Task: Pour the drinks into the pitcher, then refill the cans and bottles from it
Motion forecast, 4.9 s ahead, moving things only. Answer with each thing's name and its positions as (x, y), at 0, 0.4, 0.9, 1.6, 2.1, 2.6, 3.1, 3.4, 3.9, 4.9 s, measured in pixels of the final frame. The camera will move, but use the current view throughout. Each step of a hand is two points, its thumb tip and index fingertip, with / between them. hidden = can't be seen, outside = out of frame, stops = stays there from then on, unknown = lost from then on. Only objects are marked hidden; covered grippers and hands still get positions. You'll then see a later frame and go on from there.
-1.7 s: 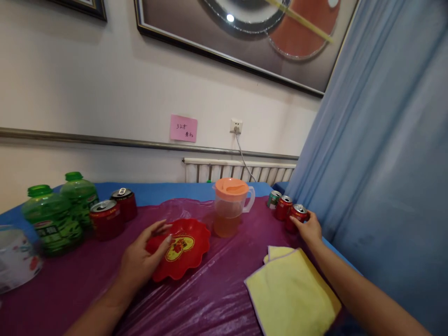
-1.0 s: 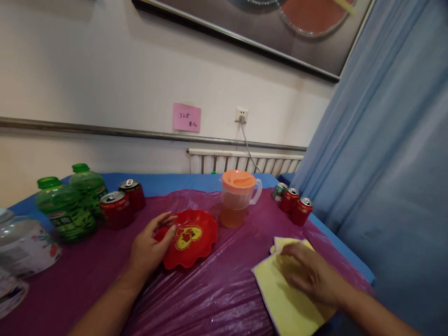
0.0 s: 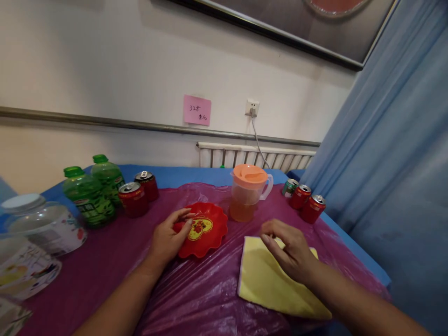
red drink can: (133, 200) (133, 200) (133, 200) (133, 200) (130, 198) (137, 195) (147, 191) (217, 211) (211, 212) (188, 213)
left hand: (191, 220)/(190, 210) (183, 222)/(182, 213) (167, 207)/(162, 203) (160, 203)/(155, 202) (146, 205)/(143, 197) (143, 197)/(136, 187) (157, 192)/(142, 182) (221, 218)/(211, 198) (208, 230)/(207, 204) (194, 225)/(181, 207)
right hand: (260, 239)/(258, 244) (191, 257)/(187, 263) outside outside outside outside (193, 279)/(185, 261) (203, 236)/(217, 204) (204, 236)/(214, 205) (267, 173)/(266, 179)

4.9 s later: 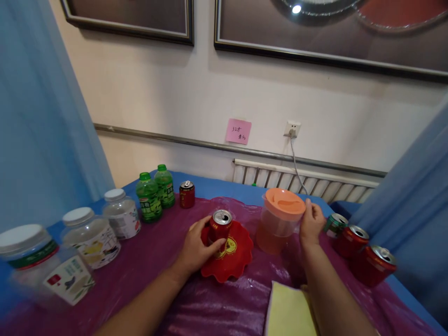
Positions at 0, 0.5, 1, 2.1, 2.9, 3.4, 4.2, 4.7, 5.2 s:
red drink can: (220, 228) (220, 230) (223, 232) (226, 243) stops
clear pitcher with orange lid: (279, 221) (279, 220) (279, 218) (282, 232) stops
left hand: (222, 239)/(213, 218) (222, 241)/(214, 219) (225, 246)/(217, 222) (232, 259)/(230, 231) (234, 261)/(231, 232) stops
right hand: (308, 200)/(305, 207) (306, 205)/(295, 209) (300, 198)/(303, 211) (285, 208)/(295, 216) (286, 210)/(297, 218) stops

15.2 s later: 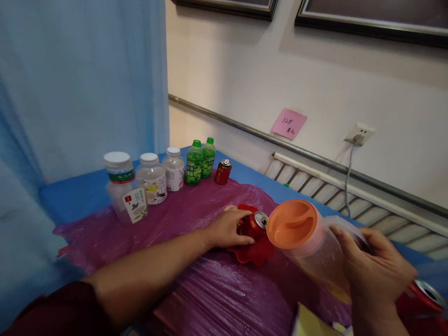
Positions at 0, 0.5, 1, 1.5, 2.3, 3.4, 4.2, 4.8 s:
red drink can: (255, 225) (254, 225) (254, 222) (253, 214) (255, 216) (429, 310) outside outside
clear pitcher with orange lid: (311, 246) (311, 246) (312, 236) (318, 231) (329, 230) stops
left hand: (254, 247)/(256, 218) (254, 246)/(256, 217) (253, 238)/(254, 211) (251, 225)/(250, 200) (253, 229)/(251, 201) (257, 218)/(255, 198) (253, 213)/(253, 200) (250, 220)/(254, 210)
right hand: (337, 223)/(345, 235) (336, 223)/(344, 234) (354, 220)/(350, 237) (373, 228)/(357, 236) (283, 225)/(292, 209) (413, 305)/(440, 297) outside unknown

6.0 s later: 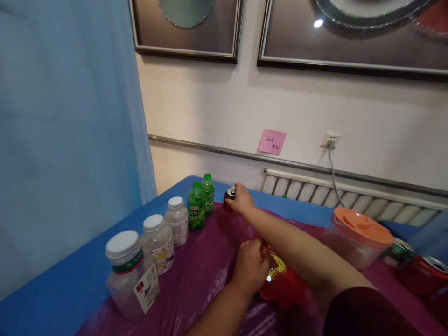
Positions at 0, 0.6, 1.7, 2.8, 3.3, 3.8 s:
red can with black rim: (230, 198) (285, 242) (278, 238) (283, 246) (286, 249) (287, 251)
clear pitcher with orange lid: (356, 239) (356, 239) (354, 237) (379, 254) (375, 262) (373, 266)
left hand: (265, 252)/(269, 250) (284, 256)/(273, 224) (286, 253)/(272, 227) (289, 268)/(279, 239) (295, 273)/(283, 243) (297, 278)/(286, 246)
right hand: (228, 200)/(233, 188) (290, 250)/(296, 208) (386, 219)/(364, 223) (381, 210)/(382, 226) (371, 216)/(377, 228) (368, 219)/(375, 232)

